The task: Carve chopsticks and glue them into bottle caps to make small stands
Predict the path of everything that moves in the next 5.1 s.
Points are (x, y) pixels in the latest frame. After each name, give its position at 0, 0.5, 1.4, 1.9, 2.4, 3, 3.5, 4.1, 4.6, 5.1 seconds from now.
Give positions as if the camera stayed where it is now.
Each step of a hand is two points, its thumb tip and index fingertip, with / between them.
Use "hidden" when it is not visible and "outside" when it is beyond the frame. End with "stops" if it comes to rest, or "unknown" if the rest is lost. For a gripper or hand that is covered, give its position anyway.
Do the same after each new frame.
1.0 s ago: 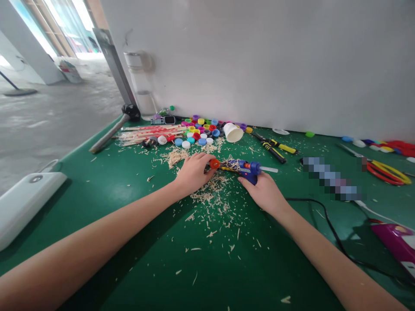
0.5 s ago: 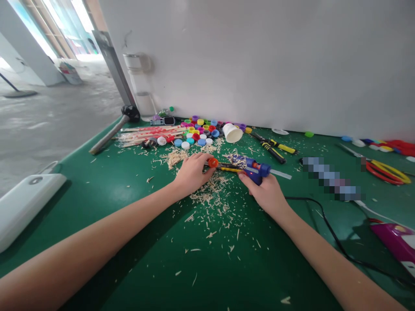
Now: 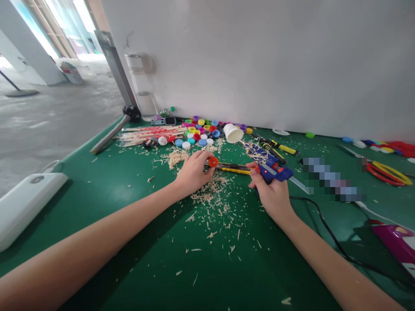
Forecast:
orange bottle cap: (213, 162) (213, 162) (214, 163) (214, 164) (214, 163) (215, 162) (215, 160) (203, 151) (183, 156) (197, 171)
blue hot glue gun: (268, 167) (247, 171) (246, 174) (245, 174) (245, 175) (247, 174) (249, 173) (265, 168) (259, 172) (282, 172)
left hand: (211, 168)/(214, 160) (210, 168)/(215, 159) (211, 169)/(216, 160) (211, 170)/(217, 159) (214, 169)/(216, 160) (215, 167)/(216, 159) (214, 166)/(217, 156) (205, 153)/(199, 154) (178, 155)/(189, 156) (194, 178)/(201, 161)
right hand: (251, 169)/(248, 167) (236, 180)/(238, 184) (236, 181)/(237, 179) (236, 181)/(235, 177) (241, 184)/(236, 180) (242, 183)/(243, 187) (237, 181)/(241, 185) (247, 171)/(247, 171) (242, 176)/(241, 177) (259, 173)/(254, 177)

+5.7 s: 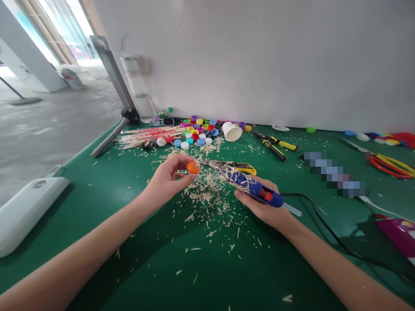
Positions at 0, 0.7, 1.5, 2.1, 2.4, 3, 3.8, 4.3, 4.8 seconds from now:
orange bottle cap: (193, 168) (212, 190) (219, 190) (221, 188) (221, 190) (219, 191) (236, 175) (237, 187) (227, 199)
blue hot glue gun: (254, 188) (247, 175) (241, 177) (244, 177) (244, 179) (241, 180) (259, 164) (258, 169) (248, 175)
left hand: (196, 176)/(194, 164) (210, 196)/(216, 182) (213, 197)/(217, 193) (210, 195)/(212, 194) (213, 197)/(216, 192) (209, 195)/(213, 196) (147, 145)/(154, 151) (161, 152)/(161, 137) (222, 209)/(229, 190)
right hand: (234, 191)/(241, 195) (226, 187)/(225, 178) (219, 198)/(220, 181) (220, 194)/(223, 183) (220, 196)/(222, 184) (219, 200)/(221, 184) (236, 180)/(239, 165) (243, 190)/(235, 170) (232, 202)/(225, 182)

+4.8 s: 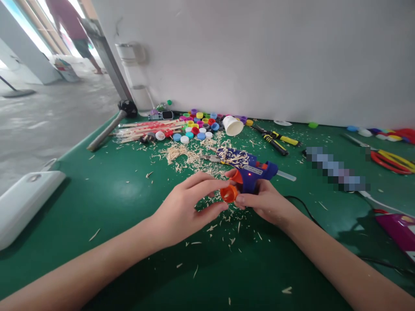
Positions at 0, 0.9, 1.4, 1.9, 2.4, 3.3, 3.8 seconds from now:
orange bottle cap: (229, 194) (224, 200) (218, 194) (211, 182) (204, 174) stops
blue hot glue gun: (250, 169) (245, 173) (243, 171) (259, 163) (264, 158) (265, 155) (265, 159)
left hand: (223, 203)/(231, 184) (219, 201)/(228, 193) (214, 202)/(222, 189) (213, 190)/(216, 175) (207, 179)/(213, 164) (205, 175)/(200, 168) (207, 175)/(203, 165)
right hand: (234, 197)/(227, 176) (230, 206)/(222, 181) (227, 198)/(221, 178) (238, 174)/(236, 167) (251, 163)/(244, 161) stops

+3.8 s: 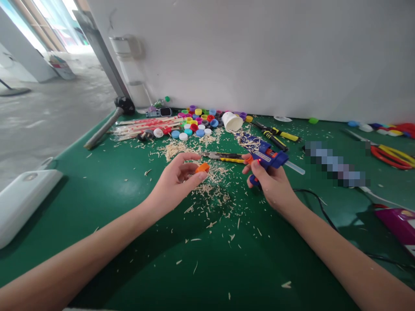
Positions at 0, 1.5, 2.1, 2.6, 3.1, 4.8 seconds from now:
blue hot glue gun: (265, 155) (267, 158) (245, 176) stops
left hand: (205, 172)/(201, 162) (200, 168)/(201, 155) (200, 177)/(199, 156) (201, 177)/(200, 156) (201, 179)/(199, 157) (191, 173)/(207, 155)
right hand: (250, 159)/(243, 158) (258, 164)/(243, 165) (236, 188)/(239, 193) (235, 188)/(236, 188) (235, 188)/(237, 189) (236, 186)/(240, 190)

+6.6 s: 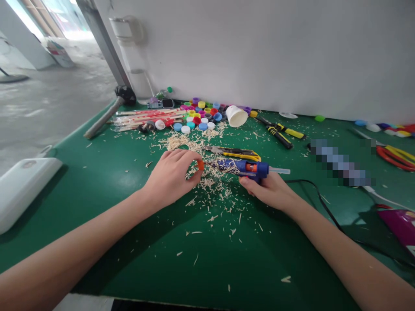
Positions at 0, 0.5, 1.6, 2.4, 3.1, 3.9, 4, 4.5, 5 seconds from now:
orange bottle cap: (200, 165) (201, 162) (203, 160) (194, 154) (199, 158) (199, 160) (199, 159) (166, 134) (162, 122)
blue hot glue gun: (248, 169) (250, 170) (256, 169) (284, 142) (260, 141) (244, 127) (245, 126) (251, 126) (251, 126)
yellow and black utility knife: (237, 154) (237, 154) (237, 154) (237, 154) (237, 154) (237, 154) (237, 154) (231, 152) (261, 149)
left hand: (200, 170)/(202, 164) (202, 166)/(199, 160) (206, 165)/(200, 158) (189, 147)/(195, 146) (202, 160)/(203, 151) (201, 165)/(201, 146) (201, 167)/(202, 146) (171, 138)/(169, 124) (168, 127)/(162, 117)
right hand: (237, 179)/(247, 189) (237, 180)/(248, 188) (241, 178)/(250, 188) (274, 144)/(263, 145) (263, 147)/(259, 137) (246, 131)/(247, 121) (246, 129)/(249, 117) (234, 153)/(239, 153) (258, 154)/(260, 148)

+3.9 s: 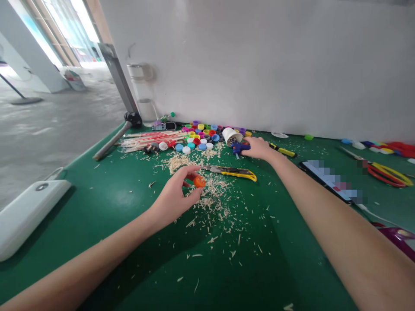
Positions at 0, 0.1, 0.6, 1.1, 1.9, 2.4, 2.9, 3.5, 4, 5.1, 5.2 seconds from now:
orange bottle cap: (199, 181) (199, 181) (169, 157) (166, 145) (168, 154) stops
yellow and black utility knife: (234, 172) (234, 172) (229, 172) (255, 170) (256, 174) (254, 173) (254, 174) (253, 176) (249, 175) (248, 179) (248, 180)
left hand: (201, 187)/(201, 169) (200, 188)/(201, 169) (173, 160)/(172, 147) (171, 150)/(166, 141) (170, 157)/(169, 148) stops
right hand: (241, 151)/(242, 141) (242, 149)/(243, 138) (231, 173)/(236, 173) (252, 176)/(254, 169) (252, 174)/(254, 178) (253, 173)/(255, 179) (251, 173)/(254, 183) (252, 176)/(253, 183) (248, 176)/(249, 183) (247, 180)/(248, 184) (247, 181)/(247, 184)

